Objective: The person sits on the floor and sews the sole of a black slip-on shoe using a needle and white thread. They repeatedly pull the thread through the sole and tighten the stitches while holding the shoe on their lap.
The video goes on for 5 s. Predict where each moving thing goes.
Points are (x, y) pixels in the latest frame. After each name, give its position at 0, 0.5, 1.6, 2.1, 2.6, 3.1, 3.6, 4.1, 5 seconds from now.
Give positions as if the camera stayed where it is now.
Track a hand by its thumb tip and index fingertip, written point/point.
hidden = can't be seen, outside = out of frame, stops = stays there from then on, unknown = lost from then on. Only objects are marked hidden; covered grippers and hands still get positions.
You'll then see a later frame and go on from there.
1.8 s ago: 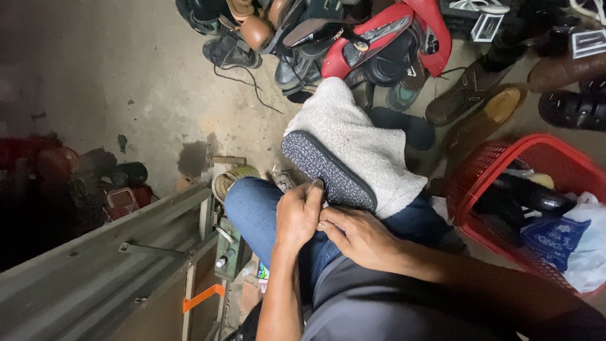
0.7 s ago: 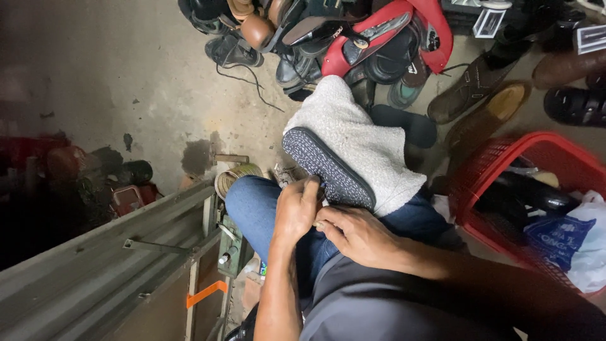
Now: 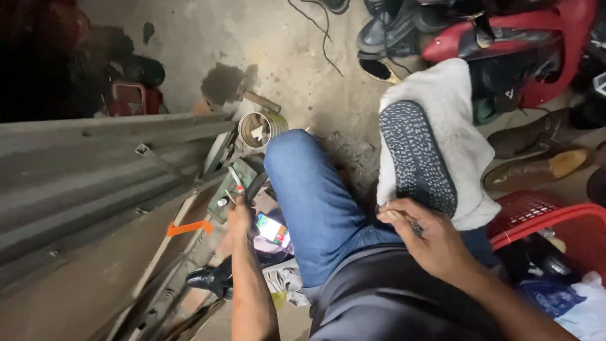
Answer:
black shoe with white-speckled sole: (418, 159) (418, 159) (395, 165) (399, 191) (406, 185) (407, 186) (405, 187) (365, 193) (342, 190)
wooden-handled sewing awl: hidden hidden hidden (297, 197) (361, 205) (371, 201) (369, 199) (341, 200) (301, 200)
white thread: (386, 203) (396, 190) hidden hidden hidden hidden hidden hidden (344, 232)
left hand: (240, 196)/(249, 202) (246, 183)/(241, 189) (283, 214)/(274, 203) (303, 224)/(297, 198) (368, 224)/(374, 203) (374, 219)/(382, 198) (362, 225)/(377, 199) (341, 207)/(358, 199) (328, 240)/(337, 225)
right hand: (388, 218)/(381, 213) (399, 209)/(390, 206) (396, 215)/(417, 173) (448, 202)/(436, 197) (444, 199)/(442, 195) (443, 200)/(443, 199) (432, 212)/(434, 205) (364, 211)/(373, 187) (381, 239)/(364, 225)

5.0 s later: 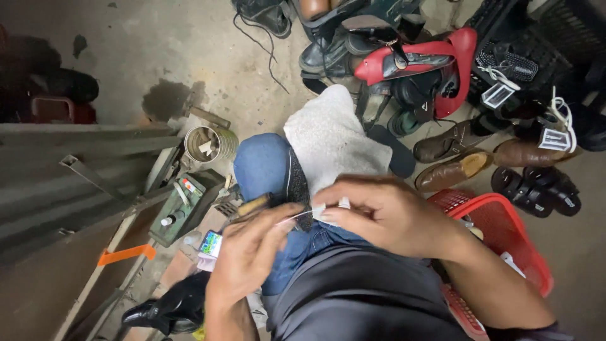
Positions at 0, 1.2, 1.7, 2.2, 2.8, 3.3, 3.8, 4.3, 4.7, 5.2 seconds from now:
wooden-handled sewing awl: (256, 205) (256, 205) (256, 205) (256, 205) (256, 205) (262, 198) (269, 192) (275, 186) hidden hidden
white thread: (303, 214) (304, 163) (247, 179) (330, 164) (305, 185) (299, 204) (299, 190) (310, 180) stops
left hand: (288, 225)/(296, 211) (125, 230)/(137, 221) (192, 201)/(153, 181) (249, 206)/(253, 198) (261, 216)/(258, 205) (293, 209)/(288, 203) (291, 185)/(292, 183) (286, 190)/(286, 194) (288, 188)/(288, 203) (286, 199)/(283, 205)

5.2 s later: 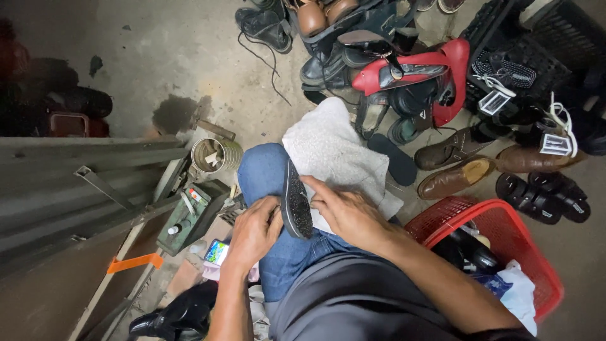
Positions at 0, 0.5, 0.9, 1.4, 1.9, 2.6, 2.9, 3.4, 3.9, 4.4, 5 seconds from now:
wooden-handled sewing awl: hidden hidden hidden (225, 228) (292, 207) (254, 209) (222, 217) (167, 230) (253, 208) (178, 241) (266, 211)
white thread: (309, 191) (313, 193) (310, 192) (262, 211) (382, 189) (286, 198) (286, 199) (218, 199) (275, 197) (243, 200) (273, 192)
left hand: (284, 207)/(281, 214) (294, 200)/(299, 203) (292, 206)/(290, 216) (249, 226)/(226, 246) (293, 217)/(289, 214) (257, 203)/(245, 187) (259, 214)/(266, 210) (117, 219)/(124, 213) (263, 197)/(246, 172) (140, 224)/(147, 221) (275, 200)/(258, 179)
right hand: (320, 206)/(306, 178) (325, 205)/(308, 197) (335, 204)/(322, 180) (324, 210)/(317, 178) (382, 202)/(378, 187) (423, 188)/(422, 200) (399, 191)/(398, 193) (483, 215)/(490, 234) (600, 191)/(573, 203) (404, 187)/(415, 176) (313, 192)/(308, 180)

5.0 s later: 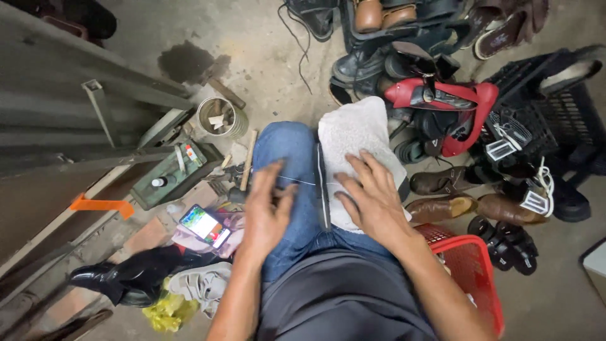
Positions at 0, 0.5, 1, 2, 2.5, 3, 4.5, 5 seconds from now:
black shoe with white-speckled sole: (322, 187) (358, 179) (397, 176) (322, 176) (322, 176) (322, 176) (398, 172) (388, 174)
wooden-handled sewing awl: (276, 197) (328, 195) (273, 198) (215, 209) (228, 206) (250, 208) hidden (363, 203)
white thread: (298, 181) (288, 177) (337, 181) (407, 180) (294, 183) (330, 191) (283, 178) (325, 159)
left hand: (298, 189)/(287, 163) (342, 195)/(342, 182) (295, 193)/(297, 193) (244, 201)/(245, 196) (254, 196)/(255, 200) (277, 196)/(279, 202) (141, 168)/(137, 167) (386, 214)/(388, 196)
right hand: (339, 192)/(337, 178) (370, 219)/(376, 186) (424, 190)/(420, 204) (440, 180)/(443, 187) (359, 186)/(360, 164) (344, 219)/(337, 189) (426, 189)/(421, 189) (396, 197)/(402, 202)

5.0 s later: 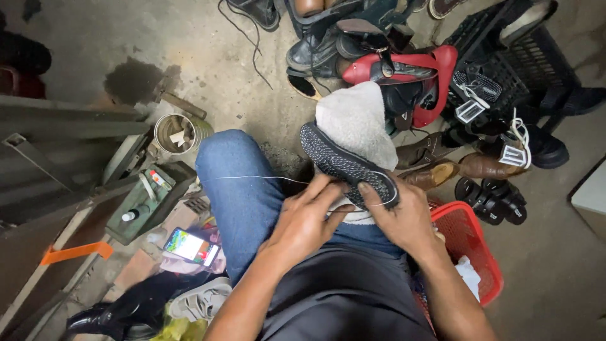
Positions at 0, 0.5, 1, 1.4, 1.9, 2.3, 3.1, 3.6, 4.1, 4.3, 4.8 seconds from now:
black shoe with white-speckled sole: (347, 166) (358, 169) (354, 164) (352, 162) (353, 162) (352, 163) (283, 182) (299, 173) (295, 177) stops
wooden-handled sewing awl: (327, 201) (250, 198) (300, 179) (326, 180) (329, 179) (319, 181) (255, 189) (264, 184) (263, 195) (228, 215) (272, 207)
white thread: (265, 177) (265, 177) (265, 177) (265, 177) (265, 177) (265, 177) (295, 170) (310, 166) (301, 173) (258, 193) (268, 189)
left hand: (352, 208)/(351, 190) (273, 193)/(279, 185) (298, 202)/(297, 173) (323, 195)/(335, 181) (322, 196)/(335, 182) (312, 199)/(328, 184) (254, 201)/(272, 196) (267, 186)/(270, 200) (274, 193)/(267, 202) (258, 213)/(229, 224) (303, 209)/(275, 209)
right hand: (360, 189)/(369, 192) (377, 195)/(387, 207) (389, 179)/(384, 180) (380, 174)/(382, 192) (377, 176)/(382, 194) (365, 183)/(372, 194) (341, 179)/(346, 178) (309, 204)/(304, 205) (306, 189)/(294, 169) (317, 191)/(310, 173) (339, 219)/(331, 196)

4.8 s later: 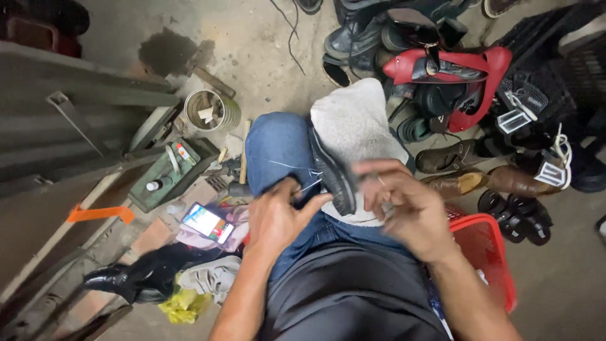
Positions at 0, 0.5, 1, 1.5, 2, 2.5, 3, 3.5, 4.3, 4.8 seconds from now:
black shoe with white-speckled sole: (332, 171) (350, 167) (356, 166) (356, 166) (358, 166) (361, 163) (355, 163) (357, 162) (325, 173) (342, 169)
wooden-handled sewing awl: (295, 196) (311, 176) (315, 197) (322, 176) (305, 178) (224, 214) (248, 200) (270, 188) (301, 204) (318, 197)
white thread: (305, 180) (276, 164) (334, 176) (337, 172) (324, 170) (289, 181) (295, 175) (312, 171) (275, 183) (284, 182)
left hand: (327, 202)/(297, 198) (323, 179)/(322, 165) (328, 198)/(330, 189) (329, 170)/(330, 171) (328, 178)/(331, 175) (223, 213)/(226, 199) (176, 184)/(141, 161) (290, 185)/(293, 180) (316, 201)/(321, 187) (327, 195)/(335, 179)
right hand: (369, 220)/(363, 194) (364, 185)/(359, 174) (365, 184)/(368, 181) (368, 182)/(371, 183) (367, 184)/(373, 186) (372, 188)/(380, 176) (365, 188)/(378, 176) (364, 189)/(376, 192) (390, 210)/(373, 178) (369, 221)/(383, 222)

